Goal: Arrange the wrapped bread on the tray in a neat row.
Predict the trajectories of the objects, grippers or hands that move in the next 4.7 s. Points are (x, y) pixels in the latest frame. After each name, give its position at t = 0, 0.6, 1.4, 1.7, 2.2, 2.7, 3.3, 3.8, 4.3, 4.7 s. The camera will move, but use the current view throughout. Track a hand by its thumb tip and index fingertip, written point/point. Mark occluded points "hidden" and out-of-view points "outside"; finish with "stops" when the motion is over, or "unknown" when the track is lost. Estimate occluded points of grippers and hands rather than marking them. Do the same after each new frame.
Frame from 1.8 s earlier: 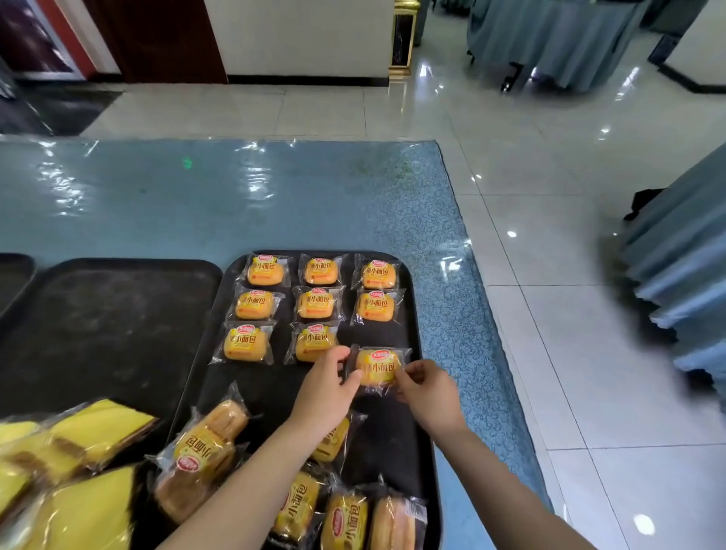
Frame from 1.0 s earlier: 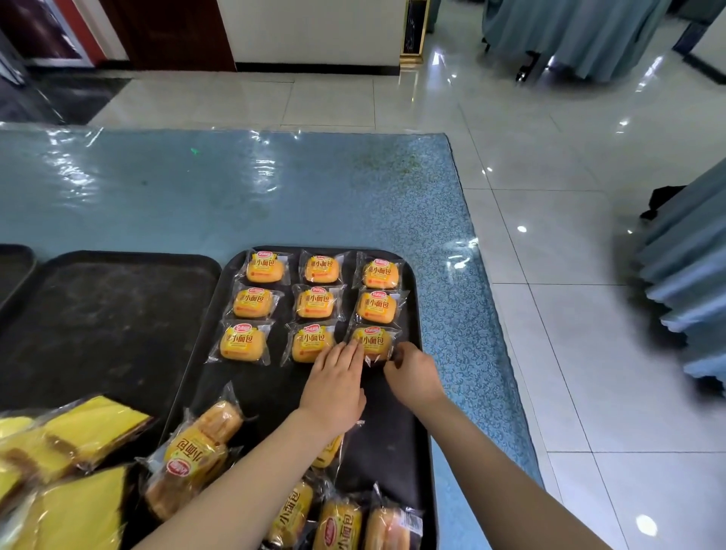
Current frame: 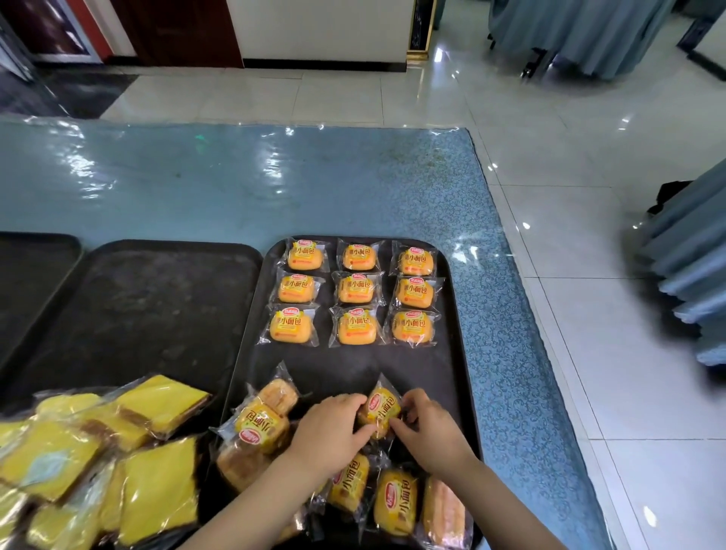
wrapped small bread: (380, 409) (414, 366) stops
wrapped small bread: (445, 513) (445, 513) (445, 513) (445, 513) (445, 513) (446, 511) (384, 409) (353, 406) (350, 377) (350, 367)
left hand: (378, 416)/(369, 386) (396, 410)/(406, 368) (400, 402)/(411, 362) (399, 402)/(412, 361) (372, 418)/(384, 400) (368, 449)/(381, 435) (355, 402)/(369, 412) (335, 412)/(334, 392) (341, 394)/(339, 354) (354, 399)/(352, 352)
right hand: (390, 419)/(401, 404) (426, 375)/(438, 382) (425, 344)/(421, 324) (413, 345)/(411, 321) (445, 412)/(429, 401) (434, 469)/(430, 462) (412, 417)/(418, 416) (380, 424)/(382, 422) (370, 386)/(371, 379) (364, 389)/(368, 355)

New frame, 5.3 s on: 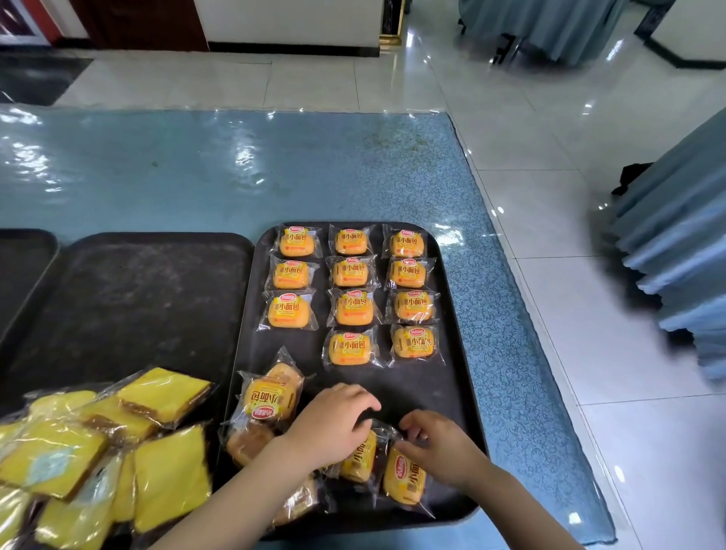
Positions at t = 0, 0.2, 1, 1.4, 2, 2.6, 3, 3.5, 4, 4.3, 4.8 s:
wrapped small bread: (405, 474) (415, 472) (425, 398) (424, 392) stops
wrapped small bread: (358, 456) (358, 461) (358, 491) (358, 491) (355, 482) (376, 396) (362, 389) stops
wrapped small bread: (284, 378) (284, 378) (284, 378) (284, 378) (284, 378) (284, 378) (284, 378) (281, 380) (278, 382) (269, 392) (267, 364)
wrapped small bread: (268, 399) (268, 399) (268, 399) (268, 399) (268, 399) (268, 399) (268, 399) (258, 394) (261, 417) (249, 446) (243, 437)
left hand: (373, 413)/(385, 396) (377, 432)/(385, 415) (409, 438)/(416, 386) (404, 430)/(409, 383) (355, 434)/(360, 419) (351, 426)/(356, 393) (355, 430)/(362, 388) (328, 396)/(338, 366) (270, 413)/(271, 389) (257, 424)/(258, 412) (235, 358)/(236, 348)
right hand: (394, 444)/(398, 432) (413, 436)/(417, 437) (439, 430)/(440, 388) (439, 429)/(441, 378) (366, 462)/(374, 439) (401, 401)/(405, 395) (384, 412)/(381, 393) (379, 420)/(364, 387) (290, 371)/(306, 359) (280, 386)/(296, 379) (291, 379)/(290, 360)

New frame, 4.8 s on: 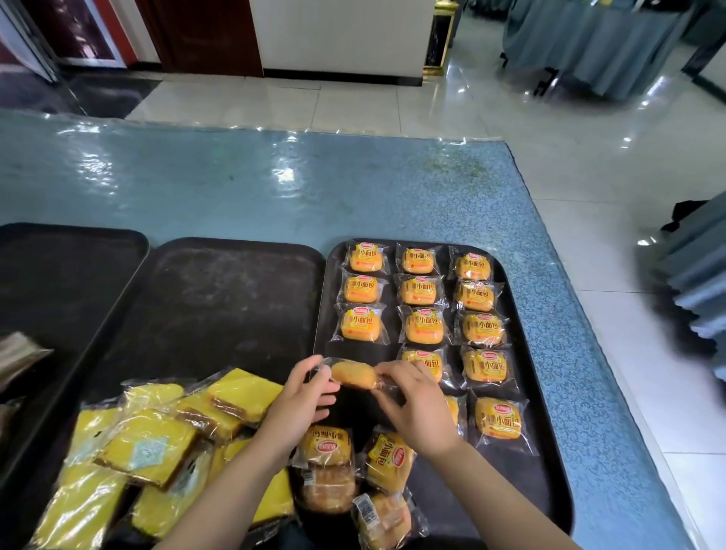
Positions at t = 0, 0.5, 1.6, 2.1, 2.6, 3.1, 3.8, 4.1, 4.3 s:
wrapped small bread: (389, 462) (389, 462) (389, 462) (389, 462) (389, 462) (385, 466) (376, 426) (352, 440) (353, 408)
wrapped small bread: (327, 447) (327, 447) (327, 447) (327, 447) (327, 447) (331, 444) (331, 459) (333, 466) (333, 466)
left hand: (326, 365)/(321, 356) (321, 363)/(320, 357) (353, 398)/(360, 357) (343, 375)/(359, 352) (339, 378)/(348, 366) (346, 440)/(351, 419) (336, 423)/(349, 414) (338, 392)/(355, 401) (328, 394)/(336, 384)
right hand: (375, 391)/(375, 372) (361, 387)/(367, 372) (382, 370)/(384, 353) (379, 397)/(369, 364) (384, 399)/(373, 380) (373, 491)/(368, 422) (369, 451)/(360, 395) (357, 467)/(335, 409) (370, 435)/(373, 389)

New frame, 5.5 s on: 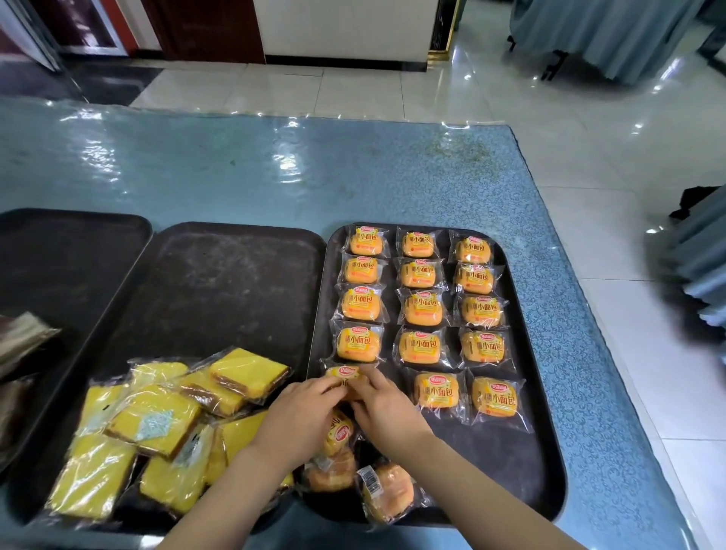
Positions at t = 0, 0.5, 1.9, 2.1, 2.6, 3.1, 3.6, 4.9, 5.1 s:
wrapped small bread: (437, 390) (426, 390) stops
wrapped small bread: (336, 432) hidden (493, 450) (518, 491) (525, 487) (517, 467) (512, 464) stops
wrapped small bread: (388, 491) (388, 491) (388, 491) (388, 491) (388, 491) (388, 491) (396, 490) (421, 482) (423, 481)
left hand: (330, 413)/(349, 389) (354, 412)/(363, 383) (461, 460)/(467, 443) (481, 474)/(489, 452) (516, 513)/(521, 459) (500, 481)/(508, 445) (399, 477)/(389, 441) (394, 490)/(420, 461) (390, 501)/(425, 477)
right hand: (355, 398)/(346, 377) (423, 417)/(415, 384) (484, 456)/(483, 422) (517, 488)/(495, 462) (540, 506)/(521, 475) (544, 494)/(524, 463) (437, 508)/(425, 471) (435, 478)/(454, 474) (436, 502)/(434, 488)

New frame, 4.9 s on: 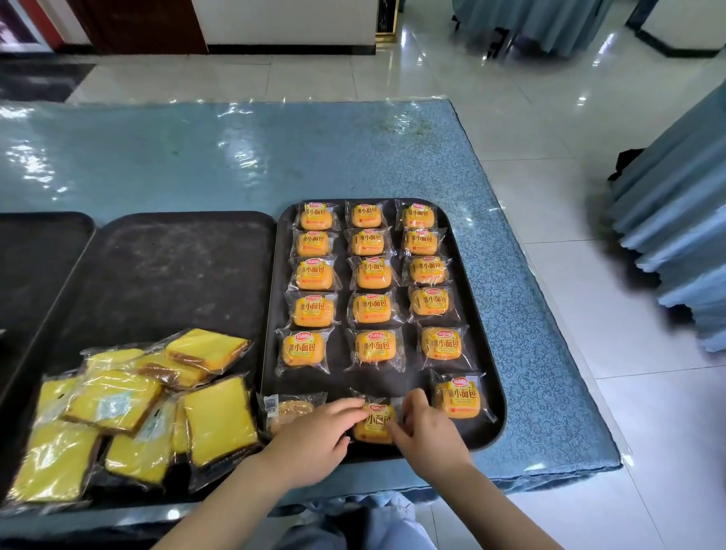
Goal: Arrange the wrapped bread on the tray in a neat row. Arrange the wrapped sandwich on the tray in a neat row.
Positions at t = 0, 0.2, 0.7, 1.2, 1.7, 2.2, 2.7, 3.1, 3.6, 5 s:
wrapped small bread: (375, 421) (378, 421) (379, 401) stops
wrapped small bread: (292, 414) (292, 414) (292, 414) (298, 421) (299, 415) (306, 411) (315, 389) (301, 392) (305, 402) (322, 398)
left hand: (351, 430)/(374, 403) (348, 441)/(379, 416) (349, 434)/(380, 401) (291, 452)/(302, 417) (281, 419)/(299, 387) (289, 401)/(296, 374) (288, 385)/(277, 344) (286, 394)/(290, 368) (284, 408)/(301, 394) (155, 348)/(166, 327)
right hand: (388, 416)/(405, 410) (392, 437)/(388, 425) (400, 429)/(389, 409) (332, 434)/(313, 407) (316, 421)/(306, 397) (316, 392)/(328, 378) (313, 391)/(331, 398) (298, 403)/(323, 377) (303, 394)/(322, 378) (206, 352)/(225, 337)

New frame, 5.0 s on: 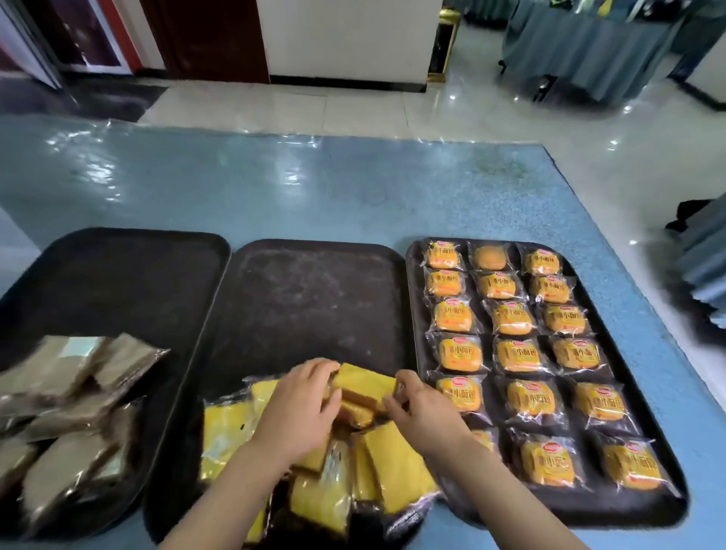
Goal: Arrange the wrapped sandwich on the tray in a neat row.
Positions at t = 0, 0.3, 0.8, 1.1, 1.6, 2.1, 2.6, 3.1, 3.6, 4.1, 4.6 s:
wrapped yellow sandwich: (364, 386) (363, 382) (301, 315) (273, 280) (272, 262) stops
wrapped yellow sandwich: (353, 413) (353, 413) (353, 413) (353, 413) (353, 413) (329, 394) (340, 400) (339, 328) (352, 256) (348, 246) (345, 256)
left hand: (338, 385)/(339, 363) (332, 382)/(327, 365) (267, 319)/(270, 302) (246, 288)/(252, 282) (244, 274)/(243, 255) (267, 374)/(279, 366) (316, 401)/(320, 371) (318, 342)/(323, 322) (340, 277)/(340, 257) (337, 286)/(342, 267) (369, 410)/(372, 405)
right hand: (384, 393)/(393, 378) (370, 386)/(390, 378) (304, 328)/(322, 308) (276, 285)/(293, 269) (282, 282)/(292, 262) (316, 377)/(326, 364) (341, 413)/(369, 398) (357, 351)/(366, 325) (375, 284)/(375, 266) (377, 295)/(379, 270) (409, 422)/(411, 403)

